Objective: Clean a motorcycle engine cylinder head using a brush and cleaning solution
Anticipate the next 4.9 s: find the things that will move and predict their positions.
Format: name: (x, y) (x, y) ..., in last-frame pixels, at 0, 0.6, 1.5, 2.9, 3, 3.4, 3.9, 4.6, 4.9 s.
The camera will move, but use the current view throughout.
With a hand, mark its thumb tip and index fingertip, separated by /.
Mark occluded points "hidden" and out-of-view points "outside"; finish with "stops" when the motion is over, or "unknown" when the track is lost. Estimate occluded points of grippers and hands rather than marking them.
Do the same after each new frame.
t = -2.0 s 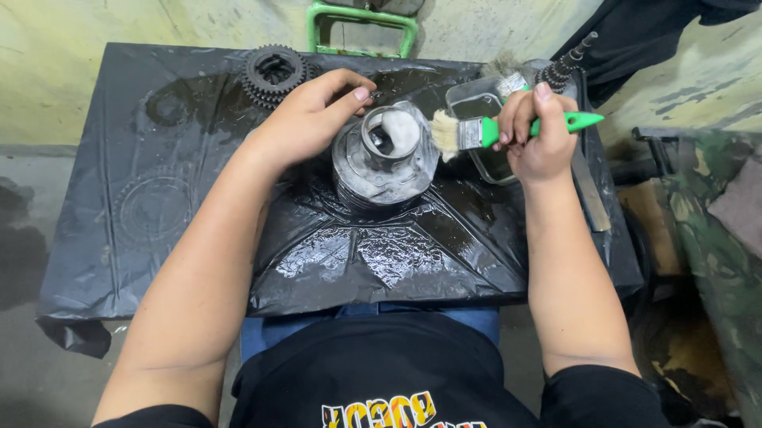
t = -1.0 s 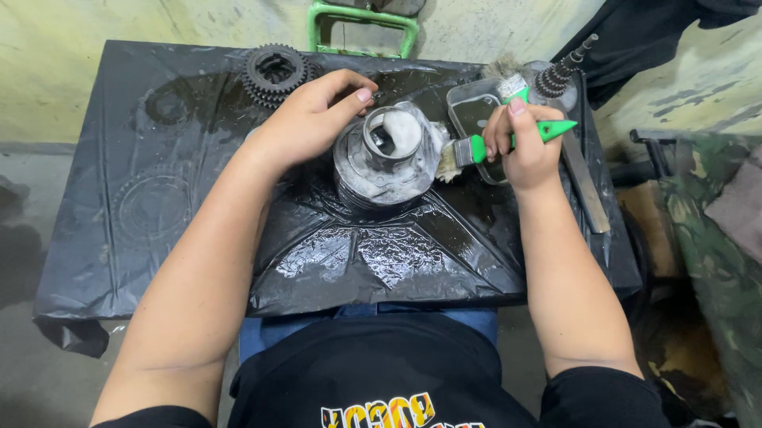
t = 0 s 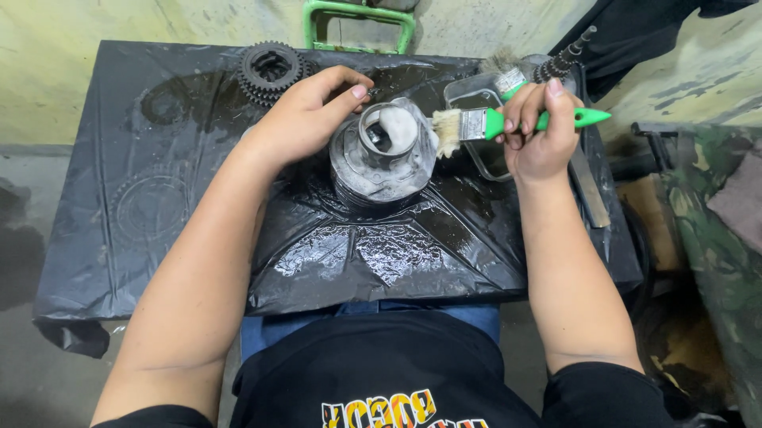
green-handled paintbrush: (512, 124) (512, 117) (489, 116) (456, 112) (466, 114) (497, 128) (483, 118) (493, 139) (478, 158)
right hand: (553, 84)/(527, 129) (560, 82)/(530, 125) (506, 87)/(492, 127) (513, 94)/(465, 124) (535, 88)/(474, 124) (568, 80)/(507, 136) (535, 87)/(490, 125) (567, 81)/(515, 148) (531, 94)/(501, 156)

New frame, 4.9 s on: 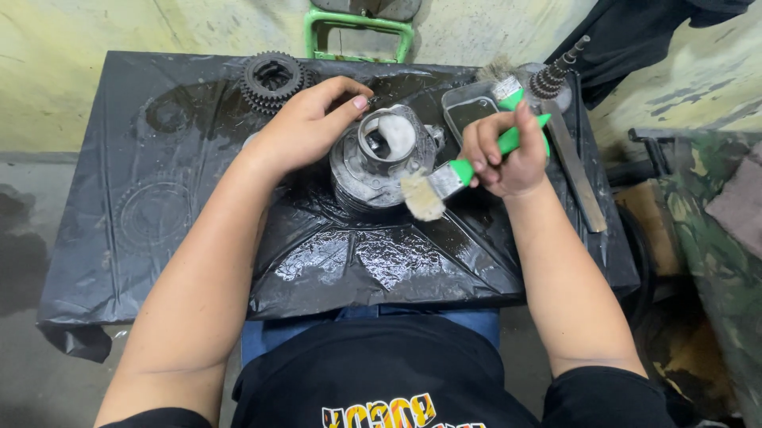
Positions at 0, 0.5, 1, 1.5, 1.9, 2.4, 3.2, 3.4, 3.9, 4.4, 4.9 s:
green-handled paintbrush: (474, 164) (489, 148) (464, 174) (440, 182) (485, 165) (473, 166) (475, 162) (493, 141) (493, 146) (471, 164) (449, 177)
right hand: (525, 102)/(496, 162) (511, 108)/(504, 146) (475, 135)/(470, 172) (448, 158)/(444, 185) (499, 128)/(488, 162) (490, 127)/(477, 163) (500, 115)/(480, 154) (535, 89)/(507, 129) (518, 110)/(503, 143) (485, 121)/(484, 152) (454, 157)/(457, 166)

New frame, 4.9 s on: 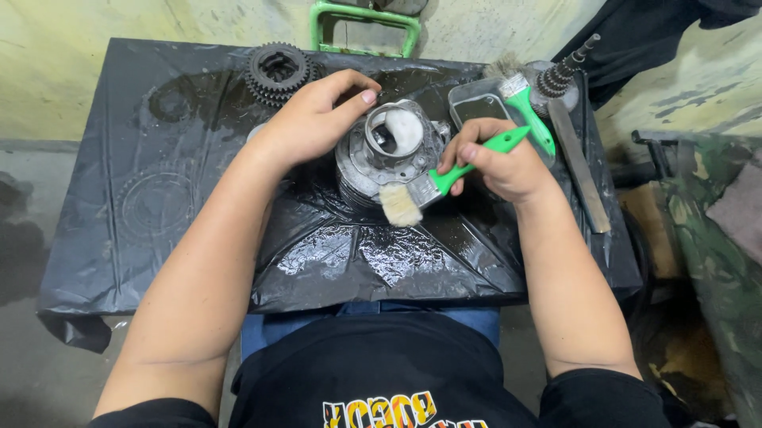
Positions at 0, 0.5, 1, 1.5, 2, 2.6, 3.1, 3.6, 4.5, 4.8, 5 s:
green-handled paintbrush: (455, 174) (443, 183) (461, 167) (474, 120) (500, 137) (498, 125) (476, 124) (499, 121) (501, 126) (503, 143) (501, 133)
right hand: (460, 153)/(462, 163) (450, 185)/(436, 173) (460, 160)/(450, 144) (471, 114)/(471, 106) (514, 109)/(496, 123) (528, 94)/(503, 109) (514, 109)/(487, 107) (523, 90)/(508, 103) (519, 91)/(503, 106) (521, 105)/(500, 125) (515, 102)/(489, 118)

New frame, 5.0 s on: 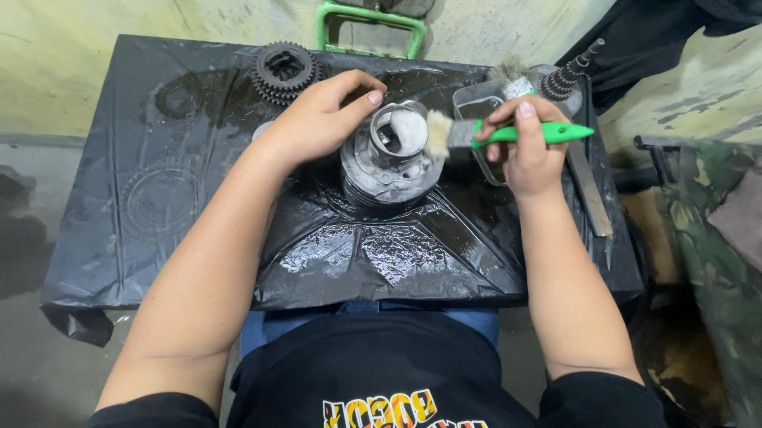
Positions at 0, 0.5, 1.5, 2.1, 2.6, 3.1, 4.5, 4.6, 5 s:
green-handled paintbrush: (505, 134) (497, 125) (493, 123) (495, 129) (493, 124) (510, 132) (519, 137) (520, 138) (548, 92)
left hand: (376, 97)/(383, 93) (377, 97)/(384, 93) (377, 96)/(384, 94) (377, 98)/(384, 94) (377, 98)/(384, 95) (377, 98)/(384, 94) (431, 151)/(413, 122) (427, 145)/(413, 124) (448, 127)/(410, 122)
right hand: (520, 104)/(494, 120) (514, 99)/(489, 114) (499, 99)/(485, 133) (502, 107)/(478, 132) (499, 107)/(482, 135) (540, 104)/(514, 145) (544, 105)/(520, 135) (544, 110)/(519, 134) (562, 91)/(561, 94)

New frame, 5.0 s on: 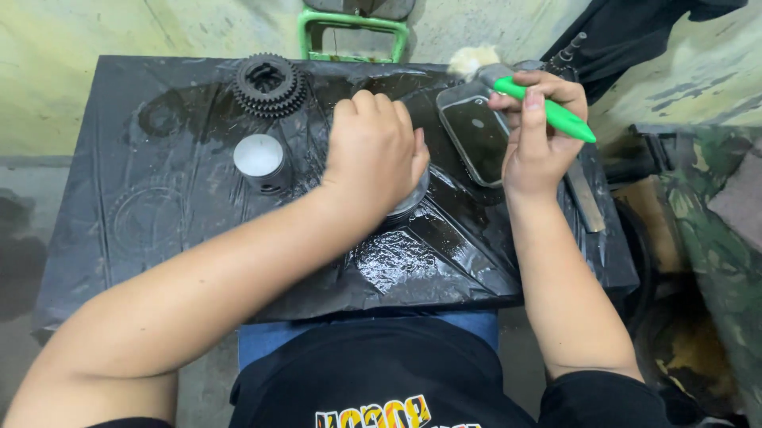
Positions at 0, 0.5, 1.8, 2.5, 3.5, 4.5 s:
green-handled paintbrush: (522, 94) (506, 113) (491, 139) (491, 135) (486, 132) (494, 133)
left hand: (425, 134)/(387, 132) (432, 180)/(409, 152) (339, 111)/(358, 110) (306, 100)/(303, 116) (314, 108)/(290, 130) (314, 116)/(303, 127)
right hand: (534, 92)/(535, 95) (537, 105)/(512, 99) (512, 103)/(490, 120) (518, 100)/(487, 122) (511, 97)/(487, 120) (524, 88)/(493, 114)

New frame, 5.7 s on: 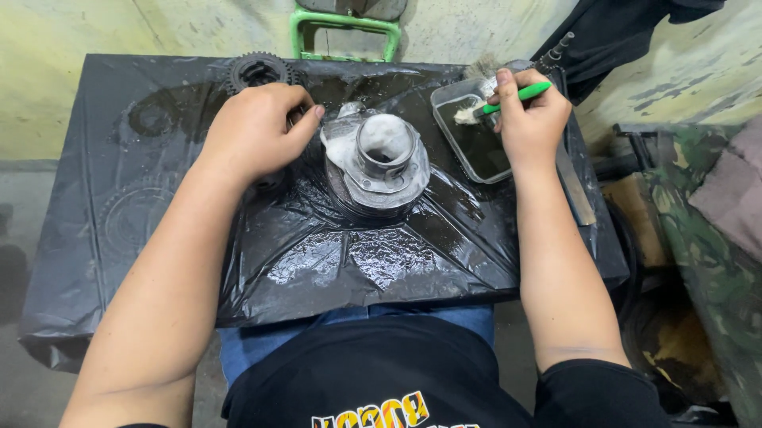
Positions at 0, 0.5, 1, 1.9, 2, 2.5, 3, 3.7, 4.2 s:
green-handled paintbrush: (502, 102) (519, 97) (537, 96) (488, 127) (486, 120) (486, 123) (487, 128) (482, 132) (483, 120)
right hand: (503, 71)/(502, 95) (540, 64)/(519, 86) (598, 66)/(553, 75) (514, 90)/(491, 111) (513, 88)/(490, 106) (515, 82)/(491, 105) (511, 83)/(492, 108) (505, 87)/(486, 113) (512, 83)/(484, 103)

